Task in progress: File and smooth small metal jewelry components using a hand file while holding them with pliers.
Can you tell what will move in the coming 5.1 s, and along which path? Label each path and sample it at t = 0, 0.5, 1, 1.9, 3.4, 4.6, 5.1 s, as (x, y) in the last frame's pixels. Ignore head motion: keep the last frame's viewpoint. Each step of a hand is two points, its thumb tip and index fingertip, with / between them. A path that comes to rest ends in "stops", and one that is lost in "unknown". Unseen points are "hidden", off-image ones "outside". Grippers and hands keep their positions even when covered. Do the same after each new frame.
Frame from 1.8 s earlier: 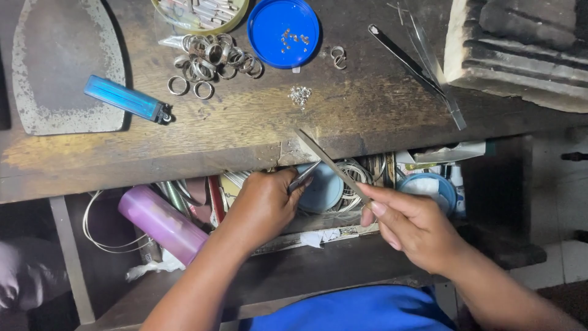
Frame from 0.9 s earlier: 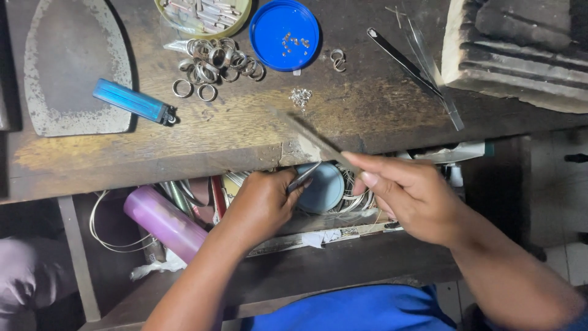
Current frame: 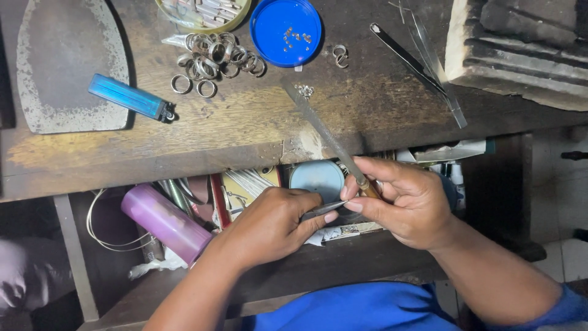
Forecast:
metal hand file with wooden handle: (363, 183) (362, 181) (362, 179) (363, 177) (372, 198) (375, 204) (360, 190)
dark needle-nose pliers: (308, 214) (309, 213) (309, 212) (310, 210) (298, 188) (301, 191) (305, 216)
left hand: (335, 219)/(307, 222) (333, 217)/(305, 221) (333, 217)/(312, 218) (333, 215)/(311, 217) (309, 185)/(299, 201) (308, 192)/(297, 203) (315, 222)/(299, 221)
right hand: (353, 209)/(358, 161) (353, 206)/(358, 159) (353, 205)/(359, 158) (355, 202)/(361, 155) (385, 199)/(363, 179) (385, 212)/(367, 185) (352, 213)/(351, 168)

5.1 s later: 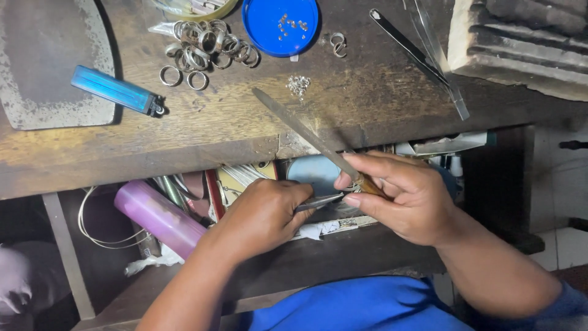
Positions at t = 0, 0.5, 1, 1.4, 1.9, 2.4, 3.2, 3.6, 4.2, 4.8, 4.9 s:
metal hand file with wooden handle: (357, 178) (359, 185) (357, 183) (358, 183) (360, 183) (368, 188) (367, 213) (363, 210) (359, 205) (353, 183) (352, 184)
dark needle-nose pliers: (302, 206) (303, 210) (304, 210) (304, 211) (304, 210) (294, 183) (297, 180) (295, 180) (295, 182) (299, 211) (300, 212)
left hand: (312, 212)/(295, 211) (326, 215)/(305, 218) (325, 214)/(307, 215) (327, 216)/(304, 216) (327, 215)/(306, 216) (310, 183)/(291, 195) (308, 181)/(297, 192) (309, 181)/(296, 194) (308, 182)/(293, 197) (319, 215)/(296, 220) (321, 217)/(300, 222)
right hand: (350, 202)/(348, 156) (345, 202)/(351, 162) (346, 206)/(352, 161) (347, 205)/(352, 161) (348, 206)/(353, 161) (376, 200)/(363, 166) (378, 221)/(362, 193) (374, 218)/(358, 192) (368, 214)/(355, 186) (346, 211)/(348, 162) (344, 210)/(347, 163)

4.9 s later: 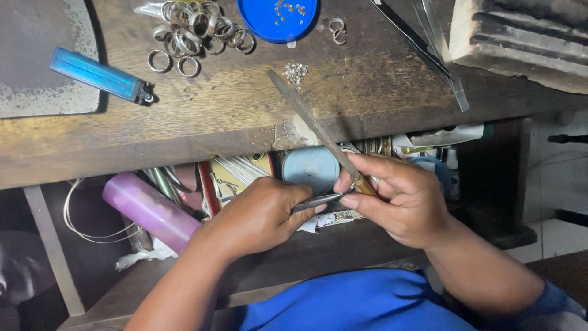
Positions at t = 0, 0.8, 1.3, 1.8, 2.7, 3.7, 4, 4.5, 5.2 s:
metal hand file with wooden handle: (356, 177) (359, 176) (373, 198) (371, 194) (368, 187) (368, 181) (356, 189) (356, 186) (364, 165)
dark needle-nose pliers: (300, 206) (302, 206) (292, 176) (295, 178) (295, 180) (299, 204) (299, 210) (301, 210) (292, 186)
left hand: (323, 211)/(300, 216) (324, 212)/(304, 215) (309, 176)/(284, 194) (305, 179)/(289, 193) (309, 179)/(291, 192) (310, 208)/(294, 209) (319, 214)/(299, 218) (326, 214)/(302, 217) (312, 186)/(293, 197)
right hand: (347, 203)/(351, 155) (345, 200)/(356, 153) (382, 205)/(368, 174) (380, 200)/(362, 173) (377, 194)/(358, 167) (357, 205)/(351, 157) (342, 206)/(342, 166) (343, 205)/(343, 163) (360, 190)/(357, 144)

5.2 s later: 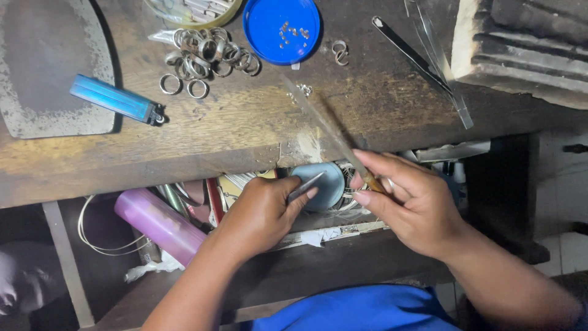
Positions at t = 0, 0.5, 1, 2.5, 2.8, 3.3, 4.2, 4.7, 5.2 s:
metal hand file with wooden handle: (364, 174) (370, 218) (364, 210) (358, 177) (378, 212) (366, 207) (360, 164) (326, 70) (346, 65)
dark needle-nose pliers: (294, 194) (296, 188) (297, 190) (302, 205) (298, 190) (300, 189) (311, 202) (307, 206) (301, 203)
left hand: (313, 194)/(295, 205) (312, 188)/(294, 203) (312, 189)/(294, 204) (322, 209)/(301, 216) (314, 190)/(294, 203) (310, 191)/(297, 201) (317, 209)/(309, 200) (316, 210)/(305, 206) (320, 203)/(299, 209)
right hand: (360, 198)/(357, 153) (380, 224)/(362, 197) (373, 219)/(358, 192) (348, 197)/(348, 153) (390, 219)/(373, 189) (375, 215)/(358, 187) (350, 194)/(354, 147) (318, 91)/(317, 39) (346, 83)/(345, 36)

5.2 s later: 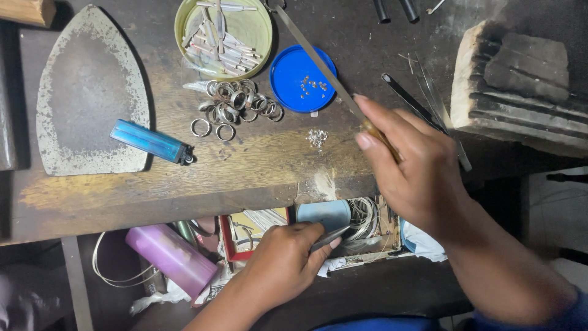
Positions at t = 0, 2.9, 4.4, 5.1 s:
metal hand file with wooden handle: (366, 124) (443, 153) stops
dark needle-nose pliers: (316, 244) (295, 245) (255, 203) (261, 175)
left hand: (335, 244)/(314, 250) (316, 245)/(330, 244) (282, 190)/(306, 190) (289, 170)/(314, 171)

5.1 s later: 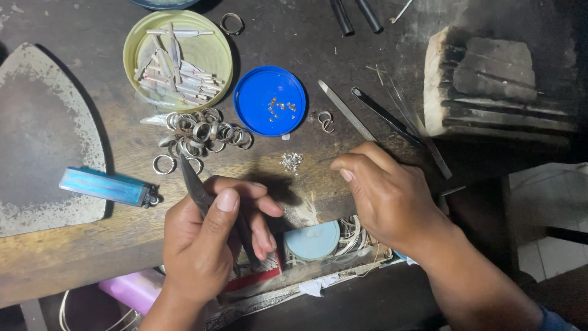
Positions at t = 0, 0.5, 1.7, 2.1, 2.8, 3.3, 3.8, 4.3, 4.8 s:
dark needle-nose pliers: (204, 202) (208, 196) (214, 203) (215, 200) (290, 238) (283, 230) (279, 221) (276, 220) (273, 222)
tiny silver jewelry component: hidden hidden hidden hidden (356, 198) (331, 216) (319, 215) stops
left hand: (229, 195)/(259, 191) (234, 193)/(263, 190) (238, 194)/(267, 192) (239, 196)/(268, 194) (327, 225)/(331, 226) (327, 221)/(336, 223) (317, 214)/(321, 224) (318, 214)/(322, 219) (320, 216)/(318, 227)
right hand: (346, 172)/(336, 168) (341, 170)/(343, 171) (357, 166)/(349, 159) (322, 174)/(315, 163) (361, 198)/(355, 203) (340, 218)/(337, 220) (331, 220)/(325, 213) (329, 216)/(325, 215) (331, 220)/(326, 214)

